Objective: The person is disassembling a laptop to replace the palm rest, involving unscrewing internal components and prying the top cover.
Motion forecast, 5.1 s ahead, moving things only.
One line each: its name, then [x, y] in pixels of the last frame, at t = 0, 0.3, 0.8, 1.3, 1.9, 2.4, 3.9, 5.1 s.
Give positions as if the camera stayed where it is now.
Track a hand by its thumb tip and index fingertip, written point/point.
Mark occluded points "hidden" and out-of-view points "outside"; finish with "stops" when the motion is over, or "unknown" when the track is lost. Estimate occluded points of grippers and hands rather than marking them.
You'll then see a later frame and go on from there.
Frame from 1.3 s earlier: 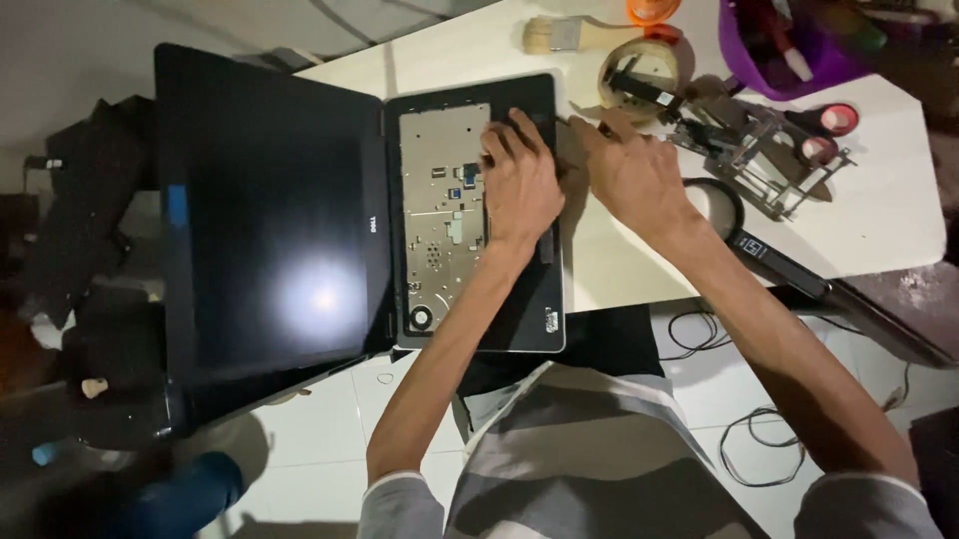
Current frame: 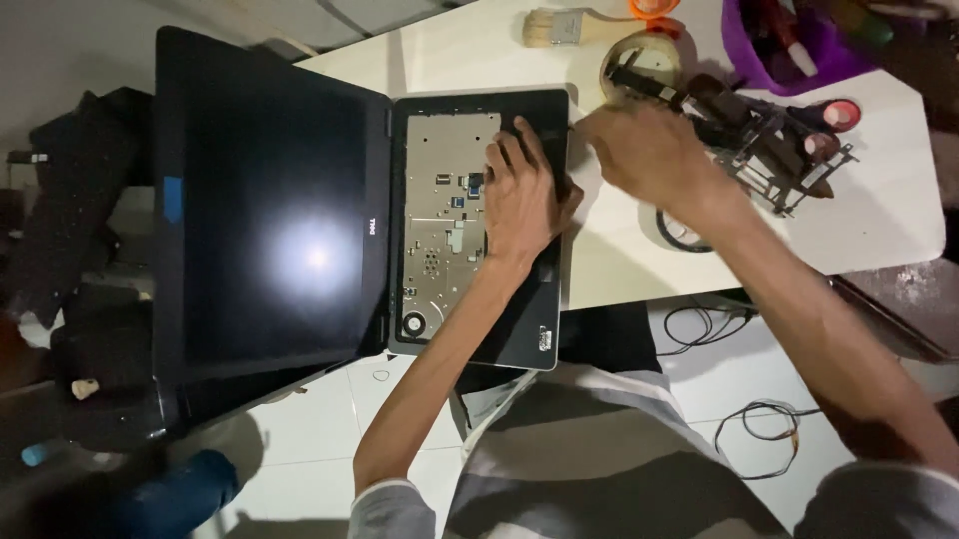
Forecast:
black Dell laptop: [385, 228] [384, 226] [383, 227] [383, 229] [382, 227] [397, 231] [400, 230] [379, 146]
small orange-handled screwdriver: [583, 115] [579, 121] [576, 114] [581, 109] [587, 103] [560, 95] [248, 154] hidden
left hand: [570, 187]/[517, 120] [571, 191]/[518, 120] [567, 192]/[517, 126] [563, 180]/[512, 128] [574, 183]/[515, 124] [583, 210]/[547, 174] [594, 207]/[582, 180] [538, 275]/[548, 226]
right hand: [605, 148]/[583, 154] [603, 183]/[576, 123] [605, 182]/[577, 118] [612, 133]/[598, 135] [586, 116]/[592, 115] [531, 146]/[572, 127] [292, 205]/[252, 164] unknown

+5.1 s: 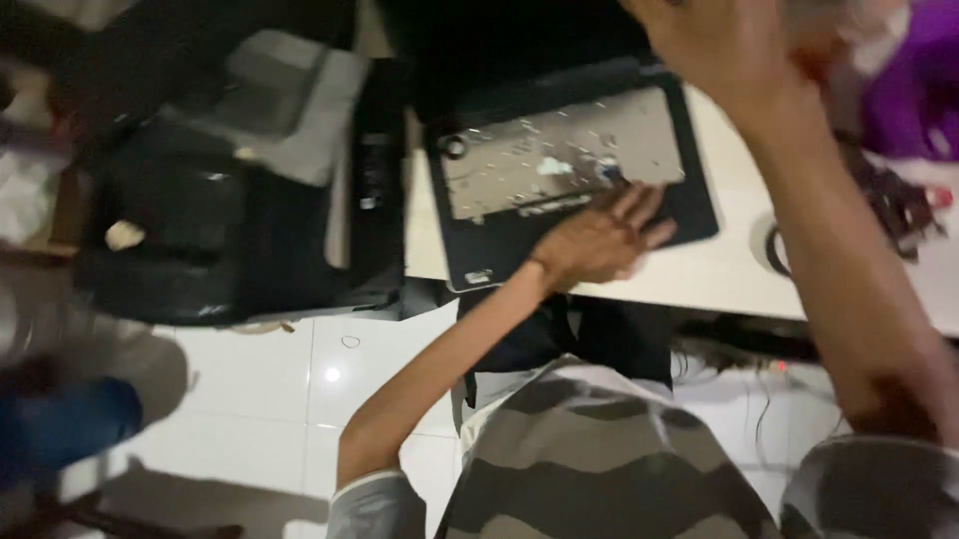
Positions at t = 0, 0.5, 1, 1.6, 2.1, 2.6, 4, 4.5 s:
black Dell laptop: [542, 93] [568, 96] [593, 92] [605, 91] [601, 87] [600, 90] [695, 103] [697, 99]
small orange-handled screwdriver: hidden [734, 233] [735, 244] [723, 246] [719, 248] [730, 244] [794, 177] [788, 138]
left hand: [637, 267]/[672, 224] [626, 254]/[693, 219] [630, 251]/[689, 225] [638, 251]/[682, 228] [680, 245]/[692, 170] [687, 243]/[687, 178] [715, 199]/[721, 150] [717, 190]/[722, 136]

